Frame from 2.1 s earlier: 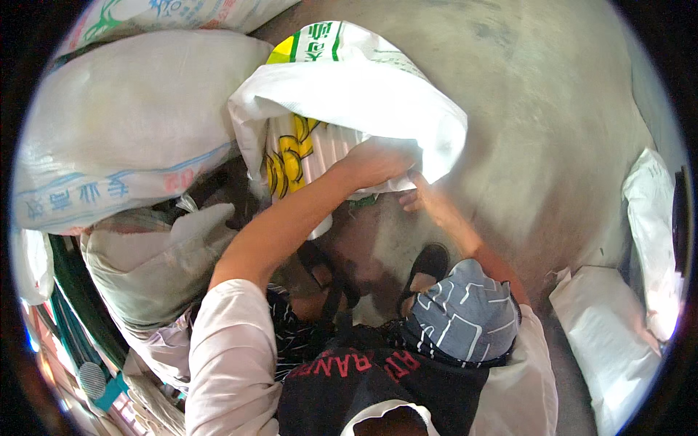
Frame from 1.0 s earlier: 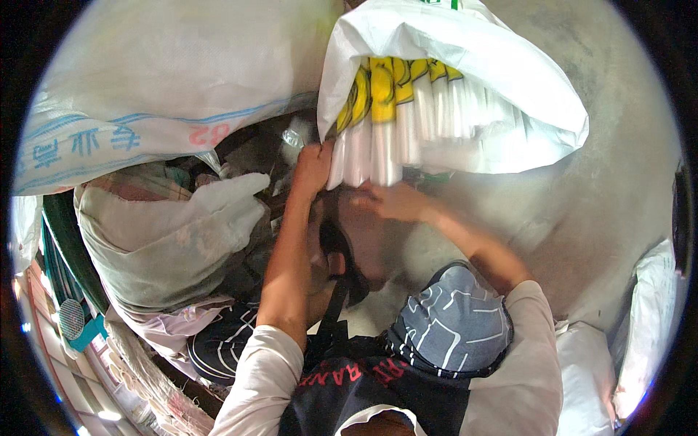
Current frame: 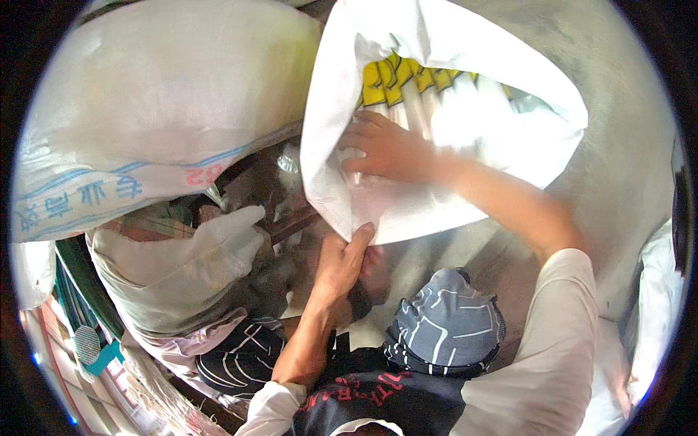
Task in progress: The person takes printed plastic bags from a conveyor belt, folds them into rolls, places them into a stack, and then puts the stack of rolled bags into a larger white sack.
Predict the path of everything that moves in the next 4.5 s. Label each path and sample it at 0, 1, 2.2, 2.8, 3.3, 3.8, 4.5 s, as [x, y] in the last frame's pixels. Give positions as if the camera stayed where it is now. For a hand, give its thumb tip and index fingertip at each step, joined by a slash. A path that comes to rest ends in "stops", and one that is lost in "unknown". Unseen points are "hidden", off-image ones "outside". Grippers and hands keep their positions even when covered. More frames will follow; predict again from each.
white woven sack with green and yellow print: [436, 114] [361, 99] [513, 123] [544, 164] [561, 173] [521, 142] [522, 130]
bunch of rolled smiley bags: [431, 109] [351, 74] [481, 102] [486, 162] [488, 152] [551, 129] [551, 129]
left hand: [371, 222]/[379, 245] [389, 144]/[404, 130] [443, 27]/[432, 14] [460, 71]/[456, 62] [484, 73]/[490, 60] [439, 0]/outside [508, 80]/[522, 37]
right hand: [367, 165]/[346, 164] [460, 170]/[464, 131] [461, 152]/[459, 141] [444, 107]/[434, 100] [449, 125]/[439, 112] [550, 162]/[569, 129] [591, 195]/[610, 179]

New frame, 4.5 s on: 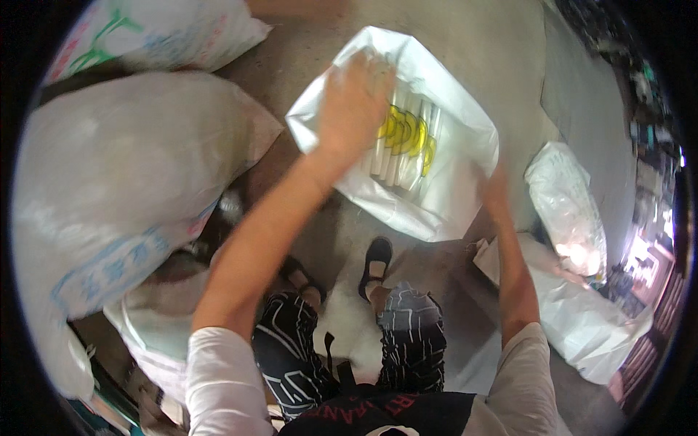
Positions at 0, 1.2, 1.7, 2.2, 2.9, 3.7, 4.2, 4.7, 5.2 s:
bunch of rolled smiley bags: hidden outside [223, 431] [221, 430] outside outside outside outside [224, 430]
left hand: [379, 107]/[387, 73] outside [210, 434]/[219, 428] outside/[258, 434] outside outside outside/[305, 424] outside/[279, 425] outside
right hand: [473, 165]/[492, 147] [198, 431]/[175, 420] [193, 423]/[175, 410] [193, 423]/[173, 410] [212, 434]/[197, 417] outside/[202, 427] outside/[233, 426] [207, 434]/[188, 432] [197, 434]/[197, 425]

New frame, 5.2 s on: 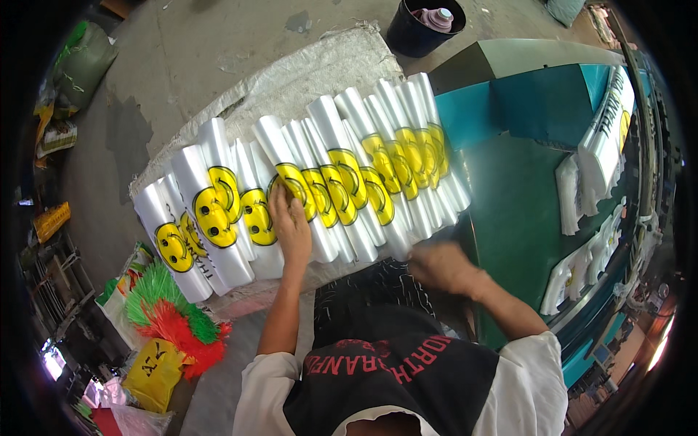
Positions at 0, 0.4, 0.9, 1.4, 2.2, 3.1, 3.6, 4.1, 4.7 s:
bunch of rolled smiley bags: [365, 174] [358, 170] [362, 164] [362, 163] [355, 169] [373, 252] [365, 383] [359, 360] [355, 348]
left hand: [298, 199]/[282, 183] [289, 178]/[277, 176] [321, 175]/[266, 156] [316, 179]/[264, 158] [329, 174]/[275, 146] [365, 258]/[347, 206] [378, 397]/[398, 386] [371, 368]/[381, 356] [368, 355]/[374, 342]
right hand: [418, 264]/[415, 243] [381, 279]/[371, 268] [367, 199]/[367, 165] [355, 163]/[353, 122] [397, 170]/[427, 145] [412, 274]/[445, 243] [370, 406]/[375, 397] [358, 378]/[351, 372] [357, 364]/[350, 354]

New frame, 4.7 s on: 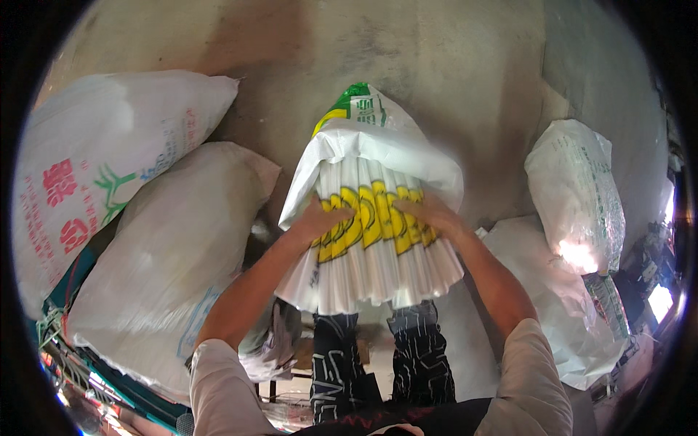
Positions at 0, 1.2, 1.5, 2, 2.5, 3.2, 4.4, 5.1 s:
white woven sack with green and yellow print: [369, 142] [379, 140] [378, 162] [379, 172] [380, 180] [372, 180] [393, 169] [432, 134]
bunch of rolled smiley bags: [371, 223] [371, 175] [417, 171] [403, 166] [393, 166] [388, 169] stops
left hand: [350, 210]/[331, 188] [344, 209]/[346, 206] [360, 257]/[356, 265] [441, 230]/[470, 198] [406, 211]/[425, 214] [286, 156]/[292, 156] [300, 224]/[290, 228] [344, 224]/[336, 224]
right hand: [393, 205]/[403, 185] [352, 232]/[352, 230] [341, 219]/[331, 214] [453, 218]/[456, 208] [433, 231]/[429, 237] [456, 135]/[450, 136] [484, 218]/[482, 231] [423, 99]/[432, 79]

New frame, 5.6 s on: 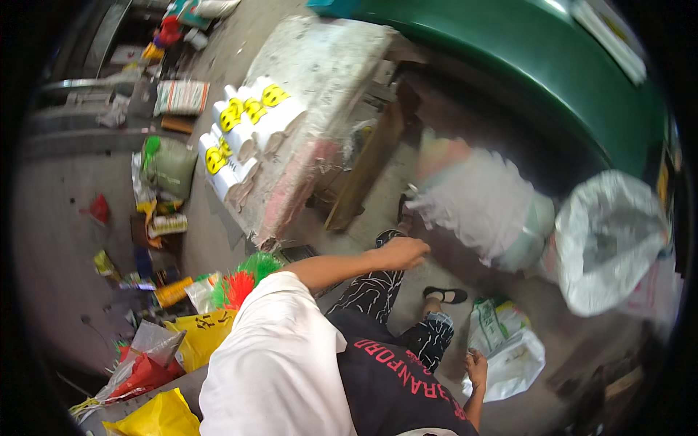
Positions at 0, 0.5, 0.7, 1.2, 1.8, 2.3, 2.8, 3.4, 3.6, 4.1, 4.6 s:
stack of flat smiley plastic bags: [611, 44] [611, 44] [611, 44] [615, 44] [585, 55] [576, 73] [568, 20] [552, 29] [555, 32] [551, 32] [546, 34]
left hand: [422, 264]/[427, 253] [353, 163]/[359, 150] [354, 121]/[361, 109] [463, 57]/[467, 53] [515, 44]/[521, 19] [527, 46]/[537, 36] outside [513, 30]/[519, 16] [516, 64]/[514, 49] [536, 86]/[550, 63] [549, 53]/[560, 36]
right hand: [470, 355]/[472, 349] [452, 193]/[454, 189] [470, 138]/[472, 131] [616, 71]/[618, 53] [562, 94]/[567, 74] [593, 143]/[598, 124] unknown

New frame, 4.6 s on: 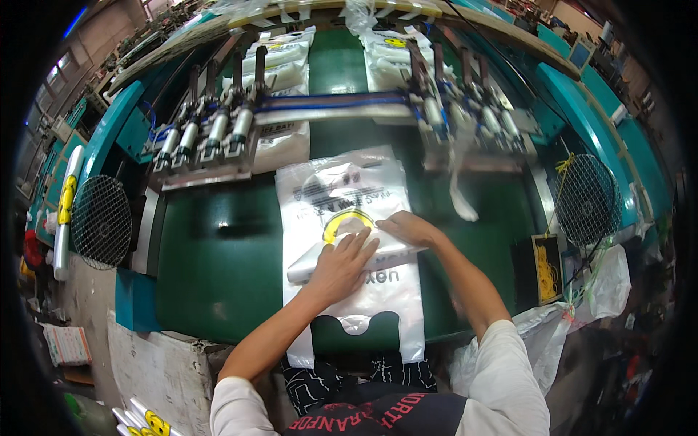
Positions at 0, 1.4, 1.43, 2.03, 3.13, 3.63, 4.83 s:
stack of flat smiley plastic bags: [349, 245] [349, 245] [349, 245] [349, 245] [349, 245] [349, 245] [351, 260]
single folded roll of smiley bags: [351, 256] [354, 294] [353, 292] [367, 260] [420, 334] [346, 435] [154, 371]
left hand: [355, 260]/[361, 228] [323, 334]/[329, 308] [323, 330]/[327, 305] [354, 258]/[333, 237] [386, 325]/[387, 317] [343, 393]/[347, 370] [310, 323]/[309, 303]
right hand: [381, 229]/[390, 228] [413, 315]/[396, 289] [414, 313]/[397, 288] [519, 230]/[524, 226] [541, 250]/[544, 246] [460, 306]/[406, 320] [422, 337]/[410, 286]

